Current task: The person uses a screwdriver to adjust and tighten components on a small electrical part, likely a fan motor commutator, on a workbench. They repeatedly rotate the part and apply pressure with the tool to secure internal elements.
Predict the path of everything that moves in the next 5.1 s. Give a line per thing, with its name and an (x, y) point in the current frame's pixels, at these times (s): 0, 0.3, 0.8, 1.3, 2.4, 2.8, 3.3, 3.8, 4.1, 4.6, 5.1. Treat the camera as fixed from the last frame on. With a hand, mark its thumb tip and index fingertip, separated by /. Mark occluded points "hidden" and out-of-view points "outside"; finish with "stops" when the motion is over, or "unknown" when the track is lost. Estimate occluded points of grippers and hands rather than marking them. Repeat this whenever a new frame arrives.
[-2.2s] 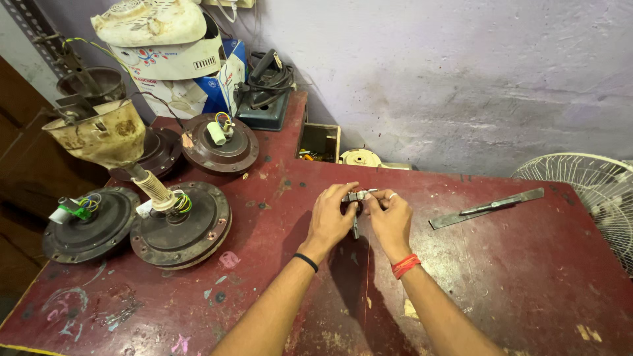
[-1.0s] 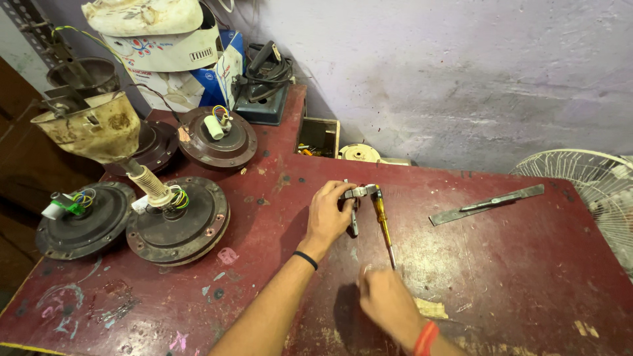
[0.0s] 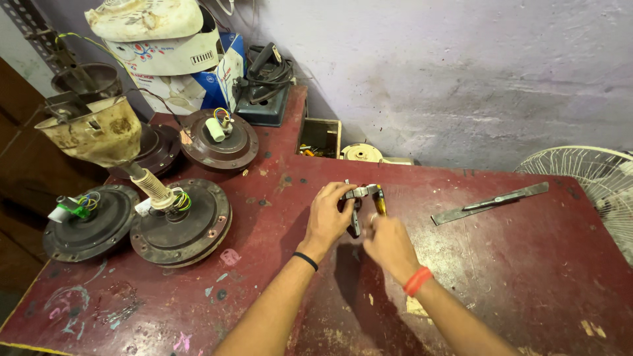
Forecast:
thin copper wire: (361, 265) (360, 267) (356, 271) (369, 273) (365, 266) (361, 261) (369, 264) (368, 263) (370, 262) (363, 243) (361, 264)
left hand: (352, 200)/(354, 186) (351, 200)/(354, 186) (344, 216)/(364, 195) (341, 219)/(357, 213) (343, 213)/(354, 181) (346, 212)/(356, 182) (360, 202)/(358, 184) stops
right hand: (371, 232)/(366, 230) (378, 326)/(379, 322) (360, 224)/(368, 224) (365, 222)/(364, 220) (363, 179)/(365, 179) (362, 200)/(367, 195) (371, 198)/(375, 196) (371, 205)/(371, 201) (372, 211)/(371, 210) (376, 268)/(372, 266) (363, 202)/(367, 197)

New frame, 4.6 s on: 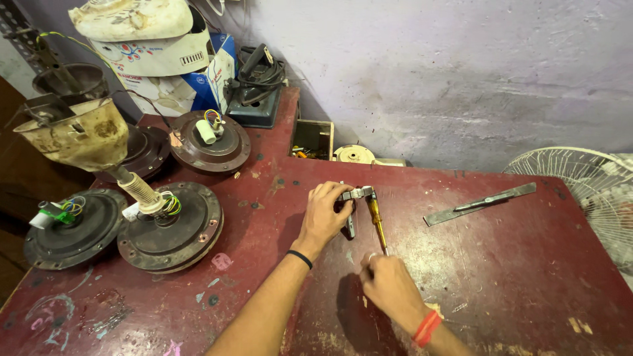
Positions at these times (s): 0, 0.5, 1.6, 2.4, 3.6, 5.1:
thin copper wire: (356, 247) (354, 269) (347, 268) (348, 281) (364, 274) (364, 272)
left hand: (350, 202)/(351, 190) (351, 204)/(351, 188) (352, 207)/(351, 191) (346, 206)/(347, 193) (340, 218)/(350, 188) (349, 207)/(349, 187)
right hand: (368, 272)/(365, 271) (356, 206)/(360, 201) (352, 227)/(360, 218) (348, 349)/(349, 348) (362, 192)/(365, 190) (365, 204)/(368, 203)

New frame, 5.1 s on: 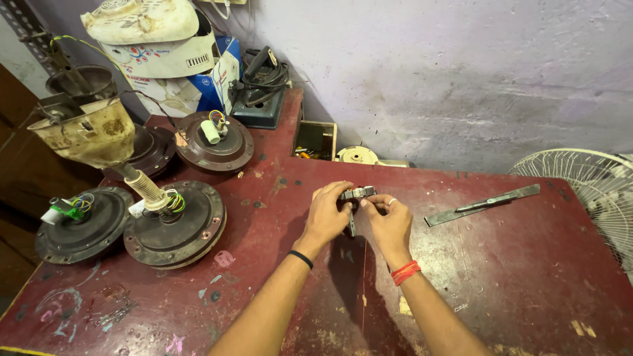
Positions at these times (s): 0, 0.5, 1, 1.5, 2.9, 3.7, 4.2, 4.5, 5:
thin copper wire: (364, 269) (362, 273) (355, 257) (354, 267) hidden (367, 275) (363, 268) stops
left hand: (349, 204)/(350, 185) (350, 202)/(351, 187) (346, 201)/(349, 182) (351, 201)/(351, 186) (346, 207)/(347, 180) (339, 218)/(356, 209) (338, 216)/(352, 184) (339, 213)/(354, 186) (350, 208)/(356, 185)
right hand: (366, 202)/(369, 201) (366, 224)/(366, 223) (363, 296)/(364, 297) (357, 211)/(356, 207) (351, 309)/(355, 303) (369, 220)/(368, 222) (361, 186)/(364, 185) (364, 184)/(368, 184) (364, 207)/(368, 205)

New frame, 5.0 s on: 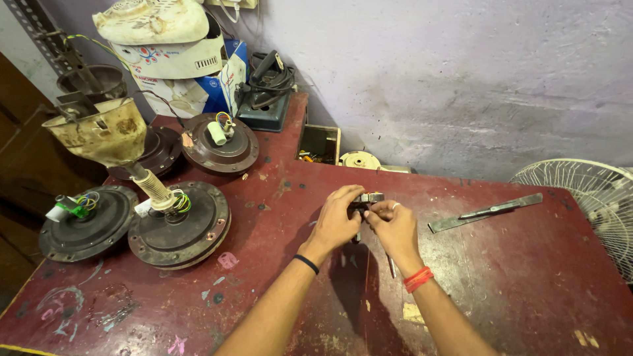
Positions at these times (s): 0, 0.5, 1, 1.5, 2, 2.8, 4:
right hand: (370, 212)/(373, 210) (375, 205)/(376, 204) (367, 202)/(370, 201) (365, 204)/(369, 202) (360, 212)/(361, 204) (361, 217)/(361, 206) (370, 226)/(370, 227)

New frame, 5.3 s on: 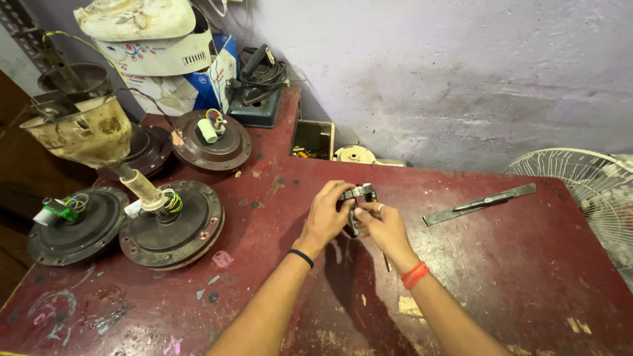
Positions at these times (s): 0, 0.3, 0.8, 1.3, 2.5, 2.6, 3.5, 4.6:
thin copper wire: (354, 265) (358, 265) (353, 283) (356, 300) (356, 300) (356, 300) (356, 300) (347, 269)
left hand: (350, 200)/(352, 185) (350, 200)/(352, 187) (351, 203)/(353, 187) (349, 200)/(349, 188) (348, 201)/(346, 187) (349, 203)/(347, 190) (346, 203)/(344, 189) (341, 297)/(344, 299)
right hand: (358, 210)/(356, 206) (360, 223)/(358, 224) (357, 246)/(357, 235) (359, 201)/(360, 186) (361, 209)/(365, 193) (360, 209)/(365, 193) (355, 213)/(353, 187) (355, 206)/(351, 192)

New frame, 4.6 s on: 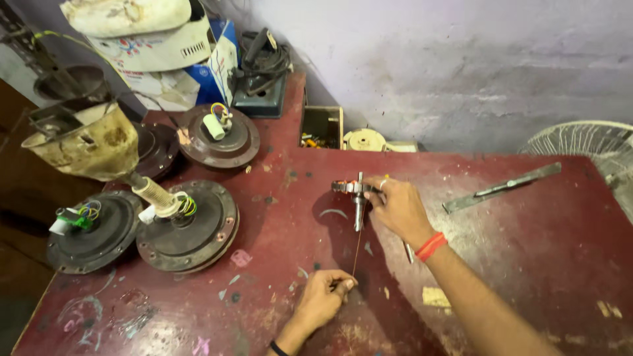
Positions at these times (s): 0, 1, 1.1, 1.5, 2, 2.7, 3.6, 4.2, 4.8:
thin copper wire: (356, 257) (332, 247) (323, 262) (307, 260) (352, 264) (360, 239) (505, 212) (367, 202) (377, 237)
left hand: (349, 283)/(352, 285) (320, 271)/(324, 277) (312, 288)/(314, 301) (266, 316)/(275, 329) (348, 198)/(353, 170) (350, 203)/(368, 198) (358, 203)/(363, 198) (358, 197)/(362, 173) (351, 200)/(367, 174)
right hand: (367, 194)/(364, 179) (363, 195)/(361, 176) (367, 195)/(364, 177) (369, 194)/(366, 178) (370, 192)/(366, 175) (360, 263)/(348, 260) (406, 224)/(406, 197) (372, 185)/(373, 178) (377, 173)/(381, 175)

